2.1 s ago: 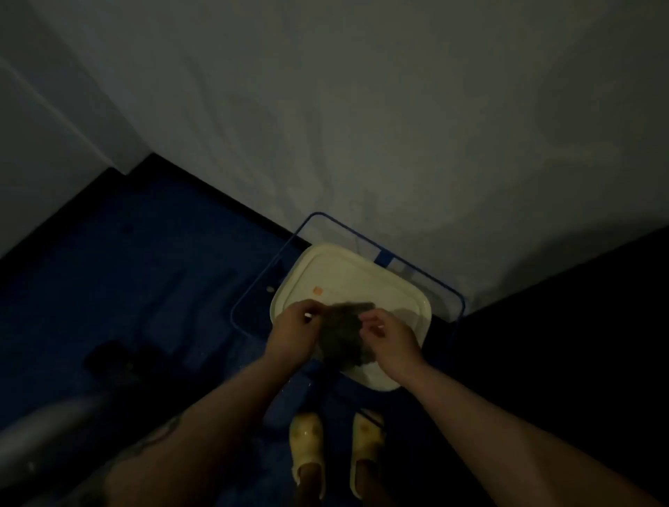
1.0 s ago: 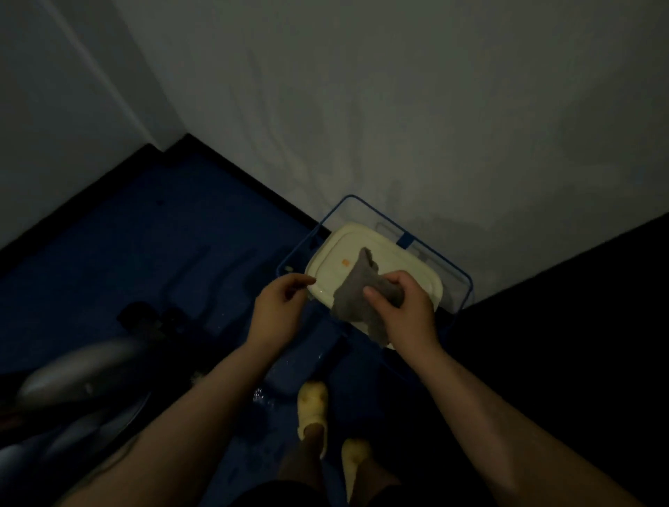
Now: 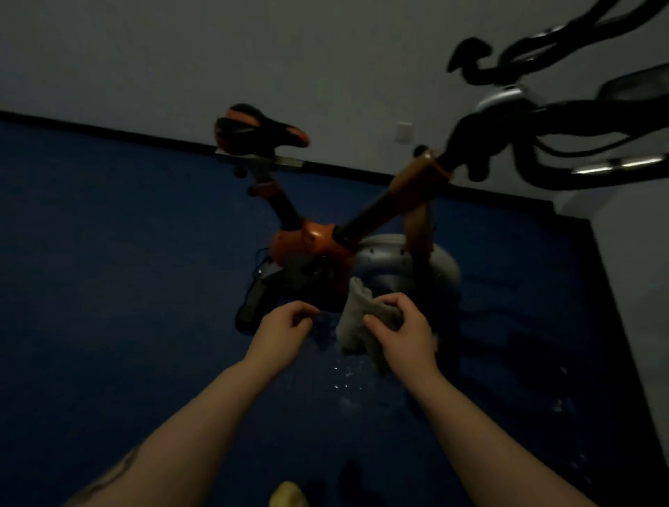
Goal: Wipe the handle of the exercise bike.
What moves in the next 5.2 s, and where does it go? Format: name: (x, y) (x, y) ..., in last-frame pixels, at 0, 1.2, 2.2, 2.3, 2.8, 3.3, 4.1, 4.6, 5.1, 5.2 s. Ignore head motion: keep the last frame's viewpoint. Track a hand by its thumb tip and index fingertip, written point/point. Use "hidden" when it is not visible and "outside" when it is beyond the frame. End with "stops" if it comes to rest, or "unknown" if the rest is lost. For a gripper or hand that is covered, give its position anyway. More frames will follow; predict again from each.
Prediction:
grey cloth rag: (366, 322) (161, 175) (174, 108) (180, 100) (224, 84) (268, 70) (357, 42) (382, 33) (444, 29) (459, 38)
left hand: (308, 318)/(320, 311) (130, 157)/(138, 152) (173, 98)/(178, 97) (179, 91)/(182, 89) (225, 73)/(232, 75) (278, 68)/(282, 72) (372, 44)/(373, 47) (405, 46)/(404, 45) (480, 27)/(488, 27) (486, 26)/(494, 28)
right hand: (366, 317)/(373, 311) (164, 169)/(164, 162) (180, 103)/(179, 99) (186, 95)/(186, 91) (228, 83)/(228, 77) (273, 69)/(274, 64) (360, 39)/(362, 37) (390, 24)/(390, 26) (454, 19)/(461, 17) (466, 29)/(478, 27)

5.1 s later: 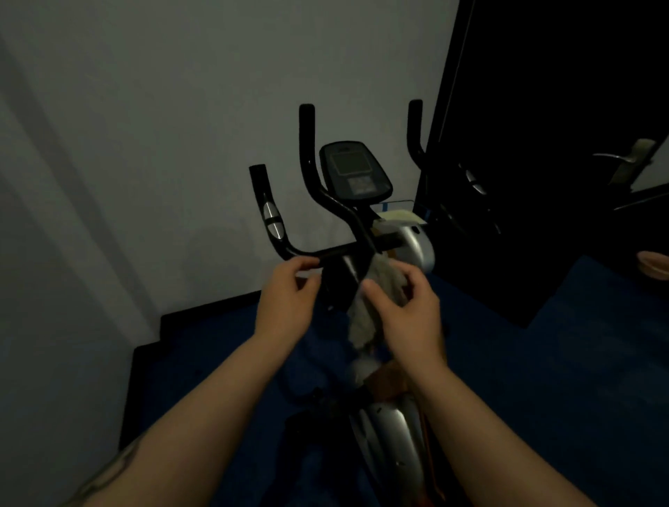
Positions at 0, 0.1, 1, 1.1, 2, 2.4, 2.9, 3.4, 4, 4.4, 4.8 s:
grey cloth rag: (376, 298) (361, 286) (359, 292) (349, 276) (371, 281) (366, 282) (345, 276) (338, 302) (367, 268) (376, 294) (386, 293)
left hand: (317, 270)/(321, 260) (321, 261)/(326, 252) (329, 270)/(328, 255) (328, 271)/(329, 255) (327, 274)/(329, 258) (325, 273)/(330, 258) (319, 276)/(327, 258) (305, 274)/(323, 266) (336, 254)/(346, 257) (331, 254)/(346, 255) (340, 266)/(339, 268)
right hand: (368, 281)/(381, 264) (341, 280)/(349, 261) (351, 309)/(344, 290) (347, 289)/(341, 269) (375, 287)/(375, 257) (375, 285)/(368, 255) (354, 275)/(348, 257) (339, 296)/(326, 274) (372, 267)/(365, 246) (379, 285)/(377, 265) (385, 282)/(383, 264)

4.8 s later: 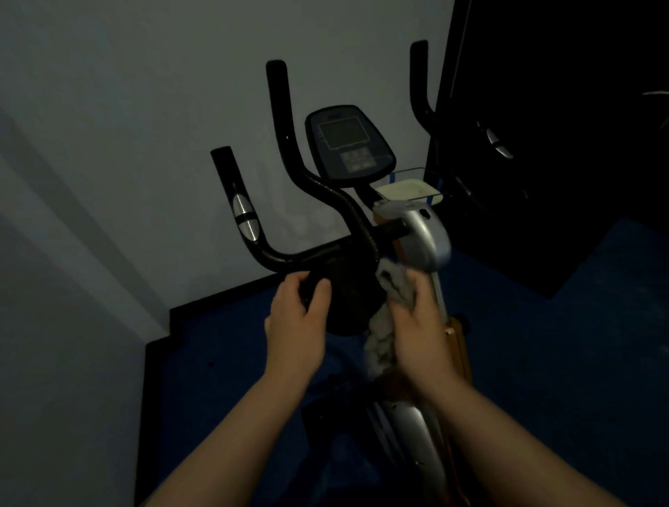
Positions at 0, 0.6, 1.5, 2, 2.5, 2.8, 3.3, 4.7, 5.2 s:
grey cloth rag: (389, 305) (332, 272) (357, 268) (329, 253) (330, 280) (323, 284) (325, 287) (369, 283) (361, 287)
left hand: (326, 278)/(328, 276) (338, 302)/(326, 288) (326, 246)/(345, 254) (311, 247)/(322, 249) (329, 295)/(315, 300) (337, 301)/(317, 306) (340, 301)/(319, 295) (320, 250)/(343, 253) (317, 253)/(342, 252)
right hand: (388, 290)/(384, 268) (304, 237)/(307, 266) (368, 241)/(366, 256) (330, 235)/(343, 246) (300, 258)/(305, 273) (288, 268)/(300, 284) (306, 259)/(306, 269) (396, 272)/(386, 262) (376, 278)/(382, 266)

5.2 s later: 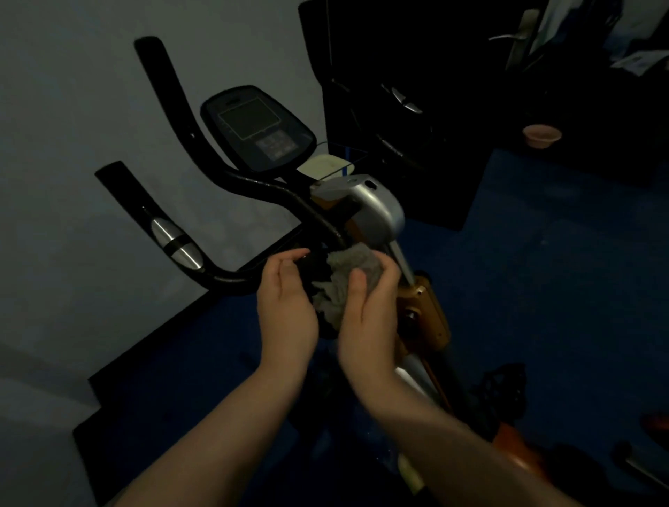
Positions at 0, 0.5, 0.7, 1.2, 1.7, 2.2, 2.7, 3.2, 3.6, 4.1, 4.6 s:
grey cloth rag: (344, 280) (295, 269) (326, 276) (313, 291) (310, 286) (323, 268) (344, 276) (346, 275) (314, 263) (319, 279) (323, 302)
left hand: (282, 260)/(308, 250) (265, 260)/(288, 260) (296, 267)/(294, 273) (339, 308)/(305, 307) (337, 312)/(303, 305) (297, 244)/(307, 252) (283, 250)/(314, 246) (280, 247)/(312, 241) (280, 247)/(299, 246) (301, 265)/(291, 281) (332, 354)/(283, 322)
right hand: (358, 265)/(357, 250) (288, 252)/(293, 245) (298, 253)/(302, 259) (266, 289)/(278, 298) (285, 258)/(286, 265) (314, 239)/(303, 239) (357, 262)/(354, 245) (370, 256)/(370, 246) (307, 234)/(317, 234) (286, 266)/(283, 268) (296, 304)/(266, 318)

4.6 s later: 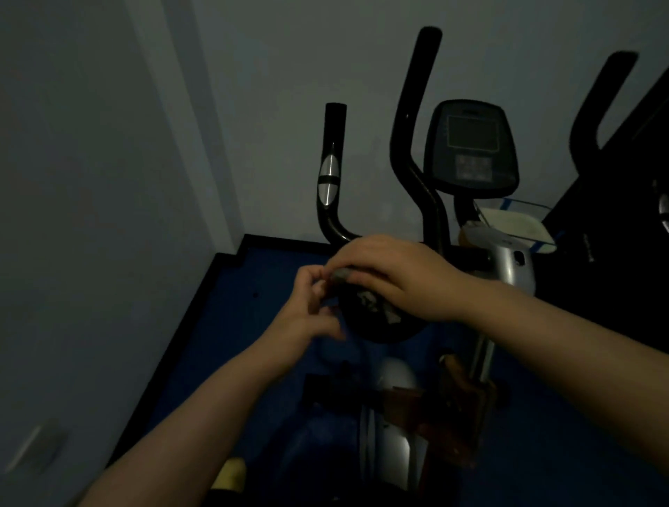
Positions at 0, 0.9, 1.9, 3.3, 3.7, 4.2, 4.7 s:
grey cloth rag: (368, 295) (384, 287) (392, 301) (399, 280) (451, 298) (426, 296) (405, 264)
left hand: (341, 337)/(337, 285) (354, 271)/(363, 253) (377, 238)/(398, 253) (374, 231)/(396, 254) (372, 230)/(395, 253) (372, 233)/(395, 256) (377, 278)/(375, 262)
right hand: (347, 275)/(324, 266) (388, 256)/(391, 260) (405, 293)/(421, 281) (392, 278)/(401, 259) (471, 282)/(484, 277) (420, 279)/(436, 274) (384, 249)/(400, 258)

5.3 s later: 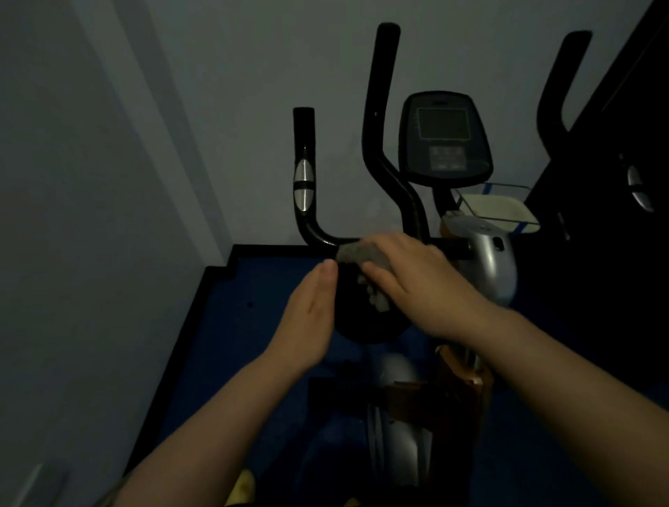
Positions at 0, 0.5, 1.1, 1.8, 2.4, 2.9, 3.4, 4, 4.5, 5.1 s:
grey cloth rag: (368, 268) (361, 297) (345, 324) (394, 331) (379, 252) (334, 294) (388, 249) (414, 256) (415, 258) (410, 263)
left hand: (334, 261)/(366, 272) (334, 260)/(362, 270) (336, 260)/(365, 283) (338, 263)/(367, 278) (328, 264)/(355, 268) (310, 258)/(345, 271) (353, 245)/(359, 263) (374, 241)/(366, 259) (372, 240)/(365, 258) (372, 246)/(366, 265)
right hand: (362, 260)/(358, 253) (365, 314)/(352, 275) (338, 325)/(352, 289) (403, 319)/(429, 311) (371, 252)/(382, 247) (332, 303)/(328, 278) (396, 231)/(395, 242) (412, 263)/(410, 239) (416, 260)/(409, 239) (405, 271)/(402, 241)

